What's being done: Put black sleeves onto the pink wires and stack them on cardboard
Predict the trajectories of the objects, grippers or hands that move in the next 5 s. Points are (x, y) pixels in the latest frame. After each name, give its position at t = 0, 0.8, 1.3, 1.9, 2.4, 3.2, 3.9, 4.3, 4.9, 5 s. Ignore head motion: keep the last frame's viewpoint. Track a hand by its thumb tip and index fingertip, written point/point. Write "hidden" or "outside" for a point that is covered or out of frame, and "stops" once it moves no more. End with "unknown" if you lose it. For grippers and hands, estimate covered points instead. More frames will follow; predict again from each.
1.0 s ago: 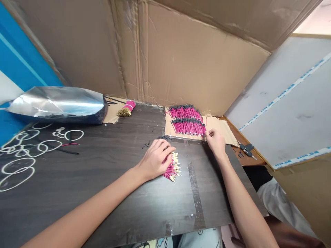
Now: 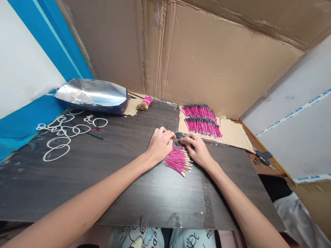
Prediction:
pink wire with gold tip: hidden hidden hidden (180, 149) (179, 147) (184, 145) (183, 143) (183, 143) (182, 137) hidden
short black sleeve: hidden hidden hidden (186, 147) (183, 146) (187, 146) (187, 143) (185, 144) (184, 137) hidden
left hand: (171, 139)/(175, 141) (179, 146)/(180, 146) (182, 149)/(183, 149) (182, 150)/(181, 151) (180, 147)/(179, 149) (183, 144)/(184, 146) (182, 143)/(183, 146) (182, 144)/(183, 146) (178, 137)/(179, 140) (176, 135)/(177, 138)
right hand: (187, 142)/(179, 141) (189, 139)/(188, 142) (194, 146)/(190, 147) (190, 148)/(185, 149) (189, 147)/(182, 147) (189, 143)/(190, 149) (190, 143)/(188, 145) (188, 144)/(187, 147) (189, 141)/(184, 140) (186, 143)/(181, 141)

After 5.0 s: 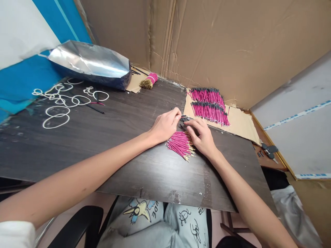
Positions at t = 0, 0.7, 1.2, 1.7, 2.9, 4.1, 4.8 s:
left hand: (180, 116)/(181, 120) (179, 116)/(180, 121) (180, 117)/(180, 122) (180, 118)/(181, 122) (177, 117)/(178, 121) (181, 122)/(181, 126) (177, 121)/(176, 129)
right hand: (190, 127)/(185, 124) (183, 132)/(178, 130) (184, 132)/(179, 128) (184, 131)/(179, 126) (190, 130)/(183, 123) (194, 126)/(191, 124) (189, 125)/(185, 122)

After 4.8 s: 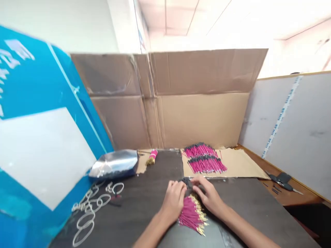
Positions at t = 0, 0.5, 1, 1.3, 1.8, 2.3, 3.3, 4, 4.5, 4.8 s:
pink wire with gold tip: hidden hidden hidden hidden hidden (184, 188) (183, 187) (208, 168) (219, 163) (219, 164)
right hand: (195, 186)/(191, 184) (190, 186)/(188, 184) (191, 182)/(188, 181) (191, 183)/(188, 183) (186, 193)/(186, 194) (183, 198)/(184, 197) (185, 195)/(185, 197) (210, 165)/(209, 168) (222, 163)/(221, 166) (222, 164)/(222, 167)

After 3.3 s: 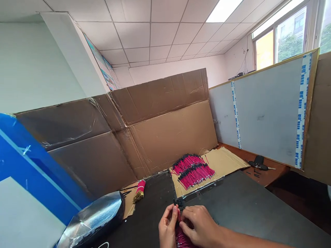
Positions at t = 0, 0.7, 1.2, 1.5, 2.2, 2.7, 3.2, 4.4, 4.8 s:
pink wire with gold tip: (179, 215) (199, 180) (209, 170) (209, 171) (207, 172) hidden hidden hidden hidden
left hand: (178, 208)/(178, 207) (179, 210)/(180, 206) (182, 214)/(186, 214) (186, 216)/(189, 219) (189, 220)/(190, 222) (190, 222)/(190, 228) (188, 217)/(191, 226) (185, 210)/(189, 213) (185, 212)/(191, 213)
right hand: (183, 223)/(184, 225) (200, 177)/(200, 180) (211, 170)/(212, 173) (211, 170)/(212, 173) (207, 173)/(209, 175) (188, 207)/(180, 204) (189, 204)/(189, 206) (194, 198)/(194, 202) (190, 203)/(191, 206)

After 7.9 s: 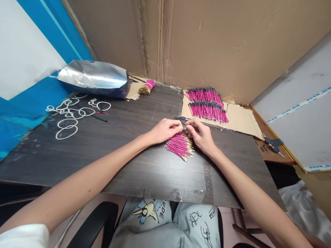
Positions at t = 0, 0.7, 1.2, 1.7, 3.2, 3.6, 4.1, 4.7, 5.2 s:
pink wire with gold tip: (184, 128) (184, 127) (184, 127) (184, 127) (180, 121) (204, 116) (223, 116) (221, 116) hidden
short black sleeve: (186, 127) (187, 127) (186, 127) (187, 127) (183, 126) (204, 117) (222, 109) (221, 109) hidden
left hand: (182, 129)/(178, 134) (182, 127)/(180, 132) (183, 128)/(180, 134) (183, 126)/(179, 134) (180, 115)/(180, 116) (177, 115)/(177, 109) (177, 120)/(176, 124) (166, 116)/(169, 118) (160, 117)/(165, 118)
right hand: (187, 127)/(186, 127) (191, 126)/(183, 123) (189, 127)/(185, 124) (189, 127)/(184, 127) (184, 127)/(180, 132) (206, 116)/(201, 121) (228, 118)/(225, 122) (220, 117)/(220, 124) (191, 125)/(190, 129)

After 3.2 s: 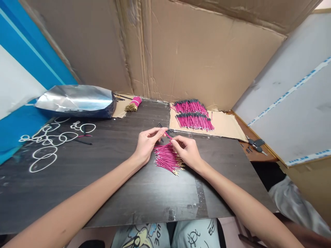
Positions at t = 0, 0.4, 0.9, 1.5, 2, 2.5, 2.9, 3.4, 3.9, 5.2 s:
pink wire with gold tip: (168, 136) (191, 127) (210, 124) (208, 125) hidden hidden hidden hidden hidden hidden
short black sleeve: (172, 140) (192, 128) (208, 118) (207, 118) hidden hidden hidden hidden hidden hidden
left hand: (167, 130)/(168, 131) (165, 130)/(165, 124) (165, 134)/(166, 138) (155, 131)/(159, 133) (149, 133)/(154, 133) (148, 140)/(153, 138) (151, 140)/(153, 141) (158, 139)/(158, 139) (169, 142)/(168, 144) (171, 145)/(168, 146)
right hand: (172, 142)/(170, 146) (193, 127)/(189, 132) (214, 126)/(212, 130) (207, 125)/(208, 132) (180, 138)/(180, 141) (182, 136)/(183, 140) (182, 136)/(182, 140) (179, 138)/(178, 140) (174, 143)/(173, 144) (182, 138)/(182, 139)

